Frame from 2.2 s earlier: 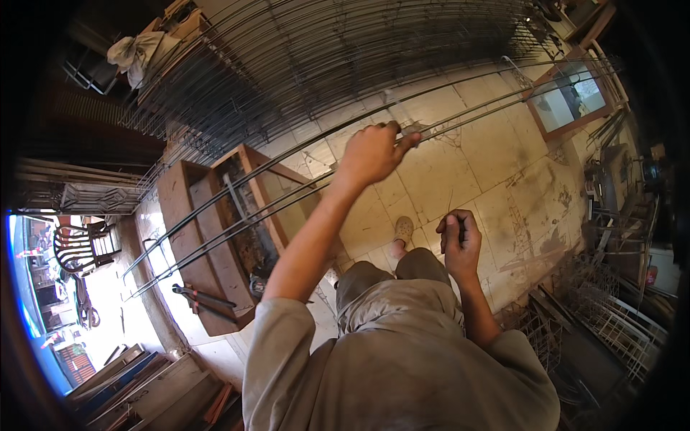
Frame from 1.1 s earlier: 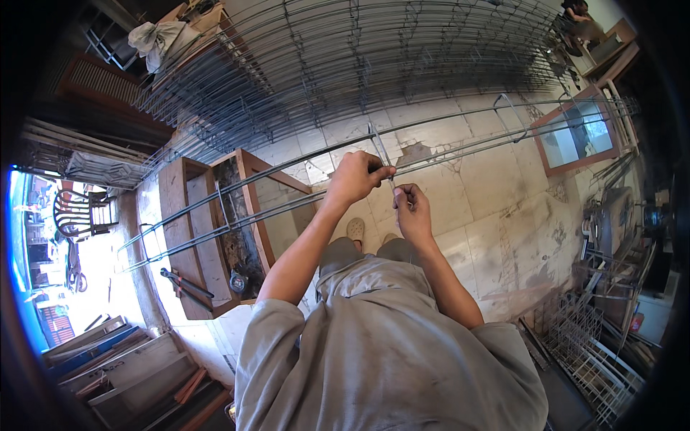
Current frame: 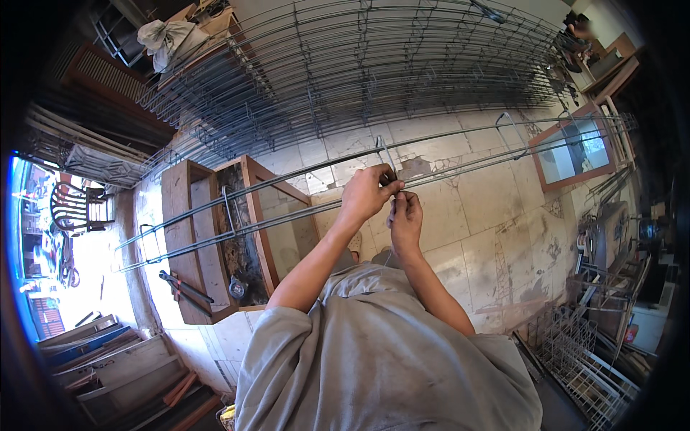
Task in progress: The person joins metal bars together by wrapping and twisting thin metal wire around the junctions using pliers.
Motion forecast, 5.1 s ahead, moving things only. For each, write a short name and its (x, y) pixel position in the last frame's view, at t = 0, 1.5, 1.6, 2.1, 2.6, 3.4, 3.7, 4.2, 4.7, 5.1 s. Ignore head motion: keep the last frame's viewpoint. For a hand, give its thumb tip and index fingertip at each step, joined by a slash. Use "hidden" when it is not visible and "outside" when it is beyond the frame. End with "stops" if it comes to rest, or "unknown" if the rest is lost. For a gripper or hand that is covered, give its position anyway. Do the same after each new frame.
thin tie wire: (394, 207) (417, 193) (417, 194) (413, 189) (423, 186) (416, 181) hidden hidden hidden hidden
long rebar frame with stirrups: (388, 167) (399, 165) (400, 164) (398, 165) (404, 166) (392, 169) (403, 152) (395, 132) stops
left hand: (398, 184)/(388, 184) (411, 182)/(397, 173) (412, 181)/(396, 171) (408, 184)/(403, 171) (407, 186)/(407, 181) (396, 188)/(395, 183) (422, 172)/(418, 169) (428, 144)/(428, 138) stops
right hand: (399, 194)/(395, 198) (412, 186)/(409, 188) (410, 186)/(408, 188) (413, 187)/(413, 190) (425, 194)/(421, 181) (408, 167)/(407, 143) (430, 142)/(427, 130) (412, 134)/(409, 107) (418, 135)/(419, 109) (422, 136)/(423, 111)

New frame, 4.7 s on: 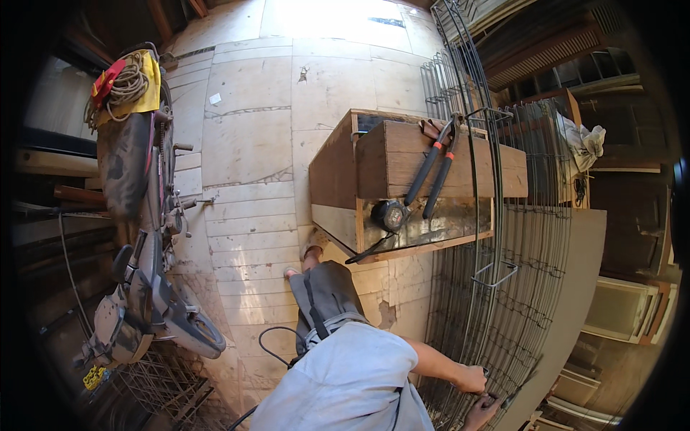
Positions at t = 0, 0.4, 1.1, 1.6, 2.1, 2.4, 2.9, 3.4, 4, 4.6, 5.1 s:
thin tie wire: hidden hidden hidden hidden hidden (465, 393) (464, 381) (469, 376) (474, 373) (463, 366) (449, 362)
long rebar frame with stirrups: (482, 374) (480, 376) (469, 377) (469, 376) (469, 380) (466, 378) (466, 375) (466, 375) (466, 375) (462, 369) (459, 366)
left hand: (466, 391)/(469, 390) (467, 392)/(468, 390) (457, 391)/(459, 388) (459, 392)/(459, 389) (452, 388)/(454, 387) (454, 388)/(455, 386) (453, 383)/(454, 381) (454, 384)/(454, 378) stops
right hand: (483, 394)/(495, 393) (483, 396)/(494, 395) (477, 399)/(478, 400) (477, 400)/(478, 400) (464, 403)/(469, 401) (470, 392)/(470, 395) (472, 379)/(472, 381) (485, 370)/(483, 371) (487, 367)/(486, 369) (475, 365)/(471, 366) (450, 362)/(448, 362)

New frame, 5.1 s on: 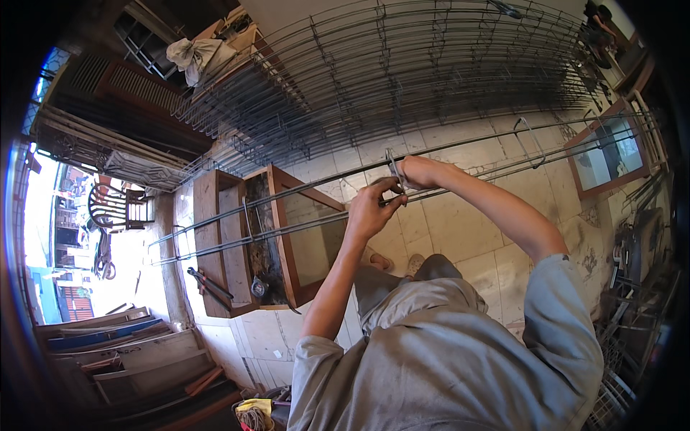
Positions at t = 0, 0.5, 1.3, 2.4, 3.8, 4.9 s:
thin tie wire: (404, 183) (428, 222) (404, 199) (411, 201) (413, 195) (423, 186)
long rebar frame with stirrups: (397, 179) (393, 178) (394, 175) (397, 176) (400, 179) (409, 165)
left hand: (404, 196)/(398, 189) (401, 200)/(394, 196) (397, 197)/(396, 188) (402, 202)/(401, 194) (404, 190)/(400, 189) (413, 168)/(410, 160)
right hand: (402, 182)/(406, 182) (427, 218)/(427, 211) (405, 214)/(406, 198) (422, 222)/(422, 207) (417, 196)/(419, 190) (430, 196)/(422, 189)

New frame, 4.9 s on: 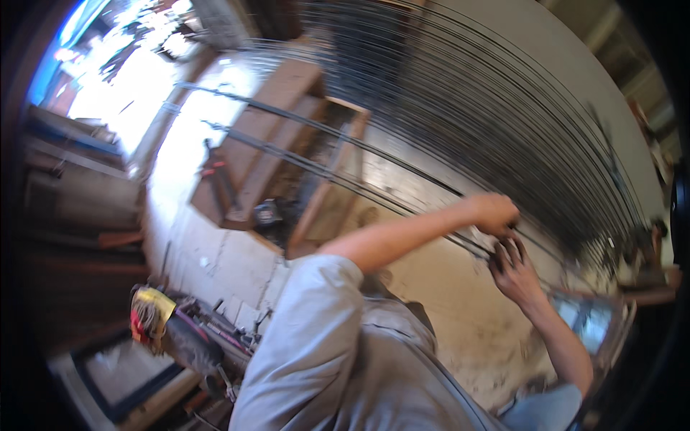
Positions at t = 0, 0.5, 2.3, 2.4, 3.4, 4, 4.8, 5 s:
pliers with black and orange handles: (219, 176) (219, 176) (222, 162) (221, 160) (239, 185) (225, 173) (202, 150) (210, 152)
long rebar frame with stirrups: (505, 233) (490, 235) (490, 235) (490, 235) (490, 235) (349, 159) (343, 156) (341, 152)
left hand: (507, 239)/(506, 230) (419, 261)/(418, 258) (195, 232)/(202, 231) (196, 231)/(203, 229) (157, 181)/(166, 180) (169, 92)/(176, 101) stops
right hand: (496, 267)/(495, 256) (506, 261)/(503, 248) (226, 176)/(237, 177) (226, 176)/(237, 180) (251, 212)/(255, 200) (234, 191)/(238, 181) (225, 137)/(228, 130) (229, 145)/(233, 139)

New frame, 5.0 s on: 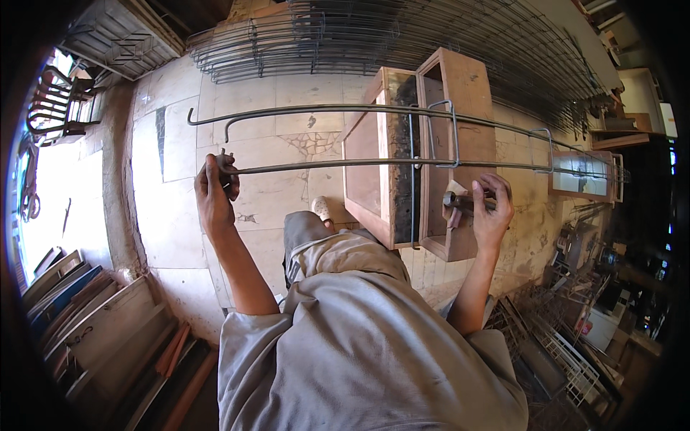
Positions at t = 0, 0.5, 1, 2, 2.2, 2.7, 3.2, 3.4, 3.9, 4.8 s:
pliers with black and orange handles: (472, 204) (471, 209) (475, 205) (524, 222) (537, 249) (554, 265) (602, 195) (602, 184) stops
long rebar frame with stirrups: (540, 152) (539, 149) (545, 153) (545, 153) (545, 153) (545, 153) (573, 158) (569, 157) (565, 156) (573, 157)
left hand: (206, 155)/(229, 161) (221, 150)/(239, 158) (199, 166)/(216, 161) (454, 234)/(453, 210) (513, 239)/(514, 220) (576, 228)/(579, 215) (580, 182)/(581, 170) (577, 179)/(576, 168) (576, 177)/(574, 169) (584, 182)/(585, 163)
right hand: (475, 184)/(483, 175) (461, 166)/(466, 161) (491, 184)/(494, 181) (526, 242)/(520, 236) (536, 261)/(530, 262) (551, 273)/(546, 274) (606, 210)/(604, 205) (609, 198)/(607, 193) (611, 191)/(610, 186) (611, 188)/(611, 184)

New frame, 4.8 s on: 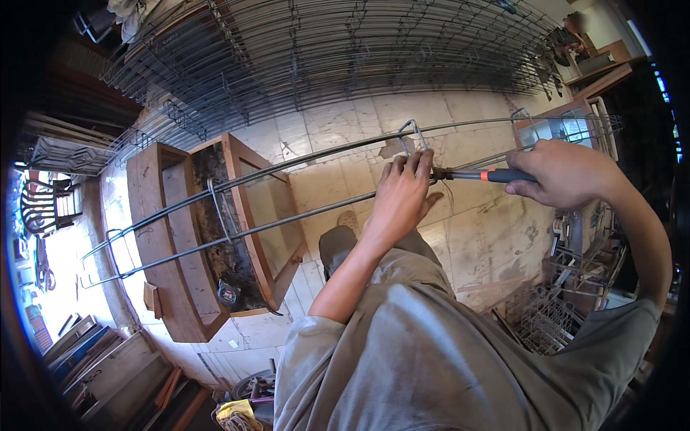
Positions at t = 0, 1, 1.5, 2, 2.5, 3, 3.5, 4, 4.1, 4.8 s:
pliers with black and orange handles: (484, 176) (504, 168) (500, 168) (498, 167) (499, 166) (498, 165) (504, 169) (498, 170) stops
thin tie wire: (438, 176) (466, 169) (450, 174) (450, 175) (446, 173) (452, 166) (456, 170) (446, 176) stops
long rebar frame with stirrups: (415, 149) (417, 150) (421, 153) (421, 153) (419, 152) (430, 152) (431, 149) (421, 153) stops
left hand: (444, 194)/(430, 153) (468, 194)/(448, 157) (430, 186)/(425, 181) (439, 188)/(423, 184) (439, 186)/(424, 182) (434, 183)/(431, 184) (440, 182)/(437, 183) (435, 191)/(424, 187) (431, 190)/(425, 186) (437, 187)/(424, 187)
right hand: (515, 187)/(524, 173) (546, 182)/(524, 142) (531, 181)/(522, 157) (526, 175)/(515, 157) (527, 180)/(521, 165) (537, 179)/(523, 154) (542, 184)/(531, 164) (531, 188)/(526, 172) (530, 190)/(526, 175) (525, 185)/(521, 168)

